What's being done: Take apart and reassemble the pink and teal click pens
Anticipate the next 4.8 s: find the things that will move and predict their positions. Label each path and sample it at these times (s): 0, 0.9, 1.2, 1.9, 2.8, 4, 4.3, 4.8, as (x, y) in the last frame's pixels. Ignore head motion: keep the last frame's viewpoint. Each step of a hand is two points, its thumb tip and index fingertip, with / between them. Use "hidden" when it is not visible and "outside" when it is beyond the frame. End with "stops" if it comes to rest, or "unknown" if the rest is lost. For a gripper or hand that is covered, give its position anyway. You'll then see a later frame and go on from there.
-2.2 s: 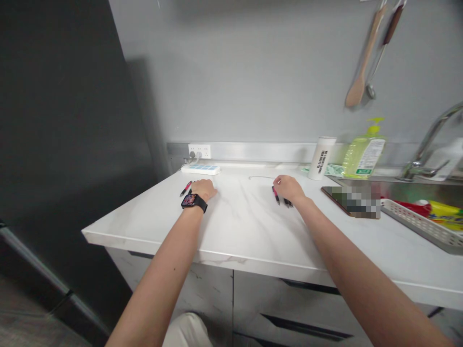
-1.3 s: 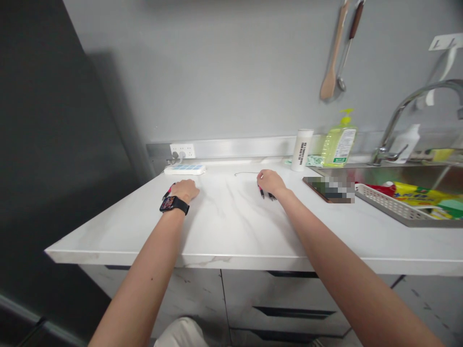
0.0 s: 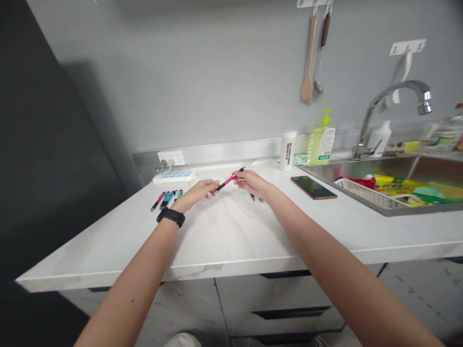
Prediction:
pink click pen (barrel): (229, 179) (252, 194) (243, 203) (265, 187) (233, 180) (232, 192) (226, 193) (226, 186)
left hand: (218, 185)/(219, 190) (209, 202)/(207, 203) stops
right hand: (233, 175)/(232, 175) (244, 186)/(245, 184) (245, 187)/(247, 184) (246, 191)/(239, 184) (245, 194)/(238, 181) (242, 184)/(238, 178) (241, 186)/(236, 180) (242, 191)/(236, 181)

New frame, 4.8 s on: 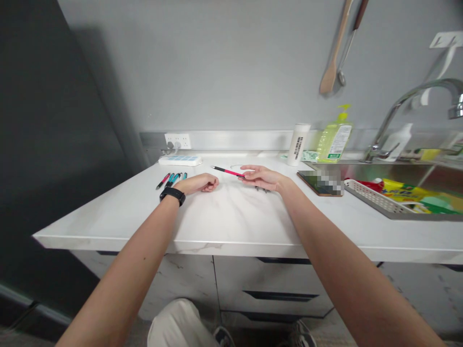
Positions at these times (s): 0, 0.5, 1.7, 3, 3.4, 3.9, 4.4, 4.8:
pink click pen (barrel): (231, 173) (234, 179) (250, 175) (229, 172) stops
left hand: (216, 187)/(213, 189) (221, 173)/(216, 187) (223, 175)/(217, 188) (221, 173)/(220, 169) (220, 168)/(217, 171) (223, 175)/(220, 172) (222, 174)/(220, 175) (221, 174)/(219, 176)
right hand: (247, 179)/(242, 169) (247, 176)/(244, 166) (250, 183)/(241, 171) (242, 176)/(240, 171) (242, 173)/(238, 171) (243, 174)/(240, 171) (242, 173)/(240, 172) (239, 173)/(240, 171)

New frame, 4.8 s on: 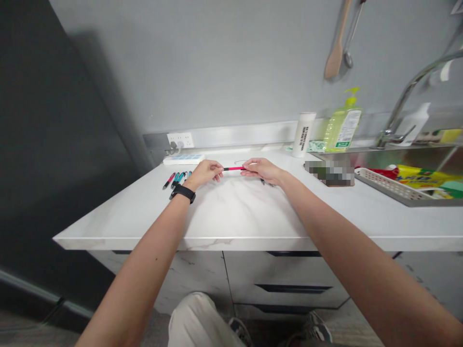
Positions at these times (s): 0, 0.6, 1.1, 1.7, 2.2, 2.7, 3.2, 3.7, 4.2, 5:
pink click pen (barrel): (235, 169) (237, 170) (236, 169) (239, 166) (241, 165) (240, 165) (240, 166) (250, 163) (251, 169) (237, 169)
thin white ink refill: hidden hidden hidden hidden hidden hidden hidden (236, 173) (230, 178) (227, 177)
left hand: (226, 171)/(223, 173) (228, 174)/(230, 172) (225, 173)/(228, 172) (232, 169)/(233, 171) (237, 177)/(235, 172) (236, 175)/(234, 172) (238, 176)/(235, 175) (227, 180)/(230, 179) (220, 182)/(224, 182) (224, 182)/(227, 182)
right hand: (243, 168)/(244, 167) (246, 166)/(243, 168) (243, 166)/(242, 168) (246, 164)/(245, 155) (247, 161)/(247, 153) (246, 162)/(245, 153) (246, 164)/(244, 153) (254, 162)/(254, 152) (253, 168)/(250, 158) (247, 167)/(244, 163)

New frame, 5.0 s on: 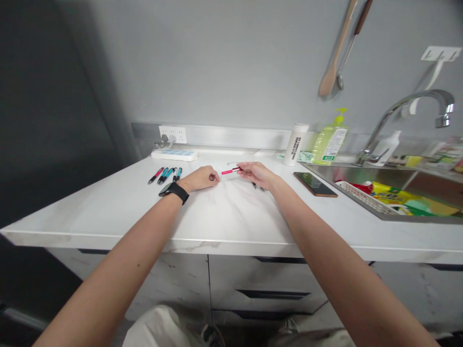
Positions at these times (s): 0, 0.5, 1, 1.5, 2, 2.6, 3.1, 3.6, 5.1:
pink click pen (barrel): (231, 171) (242, 179) (239, 176) (239, 183) (240, 177) (229, 175) (227, 183) (226, 175) (229, 180)
thin white ink refill: (219, 177) (210, 172) hidden hidden hidden hidden hidden hidden (208, 173)
left hand: (215, 182)/(219, 182) (210, 176)/(212, 177) stops
right hand: (241, 169)/(238, 165) (237, 173)/(237, 169) (238, 176)/(235, 171) (238, 176)/(235, 171) (241, 176)/(236, 169) (241, 182)/(235, 171) (238, 179)/(235, 172) stops

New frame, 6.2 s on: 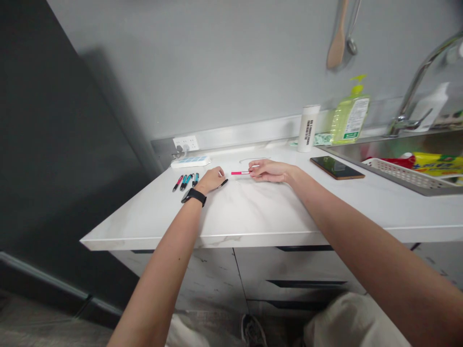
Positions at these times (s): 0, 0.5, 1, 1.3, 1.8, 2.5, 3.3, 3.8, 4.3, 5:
pink click pen (barrel): (240, 173) (253, 177) (241, 175) (240, 174) (247, 179) (259, 170) (242, 173) stops
black pen grip with tip: (224, 182) (225, 182) (225, 182) (224, 182) (224, 181) (225, 182) (225, 178) (228, 173) (232, 177) (223, 179)
thin white ink refill: (221, 173) (221, 173) (222, 173) (222, 174) (220, 173) (221, 173) (225, 175) (233, 162) (242, 162) (250, 158)
left hand: (225, 179)/(224, 178) (225, 178)/(225, 178) (225, 178)/(225, 178) (225, 179)/(224, 178) (224, 178)/(224, 177) (224, 178)/(225, 177) (227, 181)/(225, 177) (231, 171)/(232, 172) (238, 173)/(240, 173) (223, 181)/(224, 180)
right hand: (251, 175)/(250, 167) (249, 169)/(248, 166) (250, 173)/(249, 168) (251, 172)/(250, 167) (248, 169)/(248, 167) (250, 168)/(249, 167) (248, 169)/(248, 164) (249, 175)/(246, 169) (240, 164)/(238, 165) (249, 158)/(248, 158)

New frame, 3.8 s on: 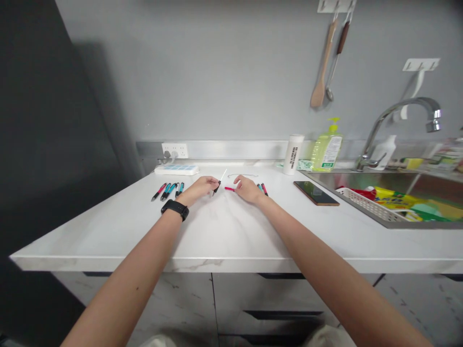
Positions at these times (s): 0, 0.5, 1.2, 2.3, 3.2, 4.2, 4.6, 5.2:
thin white ink refill: (223, 176) (232, 178) (240, 175) hidden hidden hidden hidden hidden
left hand: (220, 186)/(220, 187) (227, 189)/(228, 189) (210, 195)/(211, 193) (216, 194)/(218, 196) (205, 192)/(208, 191) (217, 195)/(225, 195) (215, 196)/(220, 197) (216, 197)/(222, 199)
right hand: (237, 191)/(235, 185) (229, 179)/(228, 181) (239, 175)/(238, 175) (228, 194)/(225, 189) (229, 194)/(224, 196) (235, 195)/(229, 195) (240, 188)/(233, 188) (241, 188)/(232, 188)

